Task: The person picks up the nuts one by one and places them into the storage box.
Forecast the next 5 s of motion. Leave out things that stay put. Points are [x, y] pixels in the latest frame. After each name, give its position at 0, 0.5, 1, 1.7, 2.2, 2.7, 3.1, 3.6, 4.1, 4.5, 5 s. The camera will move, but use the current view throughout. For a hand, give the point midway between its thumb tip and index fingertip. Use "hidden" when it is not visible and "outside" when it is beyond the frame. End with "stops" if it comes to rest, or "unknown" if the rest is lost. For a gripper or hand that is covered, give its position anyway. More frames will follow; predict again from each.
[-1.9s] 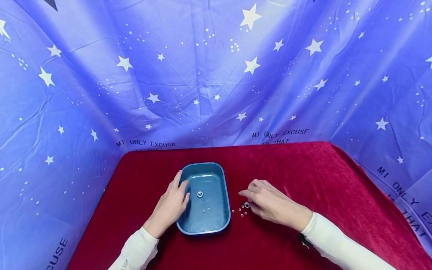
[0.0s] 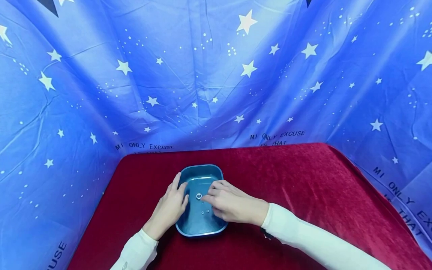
right hand: [212, 205] [207, 208] [205, 209] [202, 213] [203, 214] [208, 211] [215, 206] [222, 204] [230, 201] [240, 201] [244, 205]

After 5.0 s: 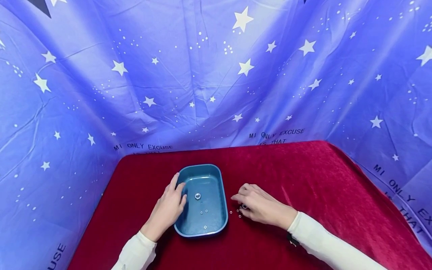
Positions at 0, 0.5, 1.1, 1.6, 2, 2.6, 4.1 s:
right hand: [242, 205] [243, 206] [241, 207] [239, 209] [239, 210] [240, 209] [231, 195]

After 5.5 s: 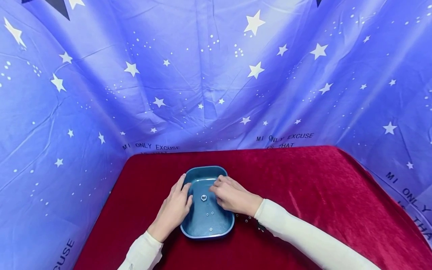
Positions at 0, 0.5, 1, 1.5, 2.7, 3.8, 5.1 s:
right hand: [219, 196] [218, 195] [218, 194] [219, 191] [253, 206] [249, 223] [250, 222]

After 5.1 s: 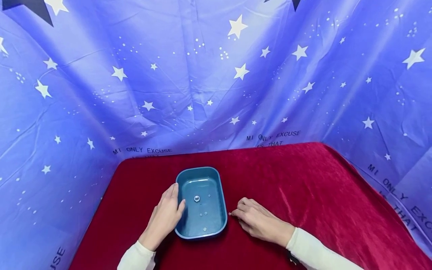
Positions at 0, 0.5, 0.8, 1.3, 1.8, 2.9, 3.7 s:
right hand: [241, 219] [243, 218] [244, 215] [240, 210] [232, 208] [217, 205] [205, 209]

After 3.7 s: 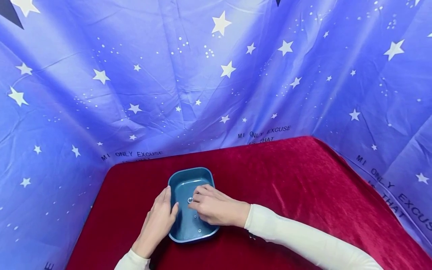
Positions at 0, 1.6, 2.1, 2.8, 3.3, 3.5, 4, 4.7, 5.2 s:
right hand: [198, 210] [191, 221] [192, 222] [201, 215] [221, 202] [226, 201] [239, 208] [240, 214] [239, 214]

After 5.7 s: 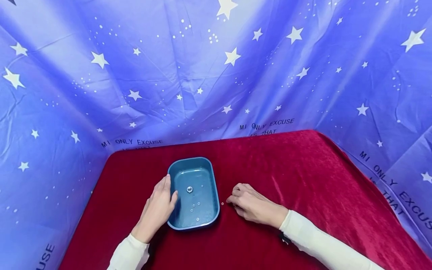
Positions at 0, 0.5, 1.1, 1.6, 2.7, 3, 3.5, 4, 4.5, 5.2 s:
right hand: [237, 205] [236, 204] [234, 198] [231, 195] [218, 194] [214, 193] [207, 194] [201, 195] [197, 196] [197, 194]

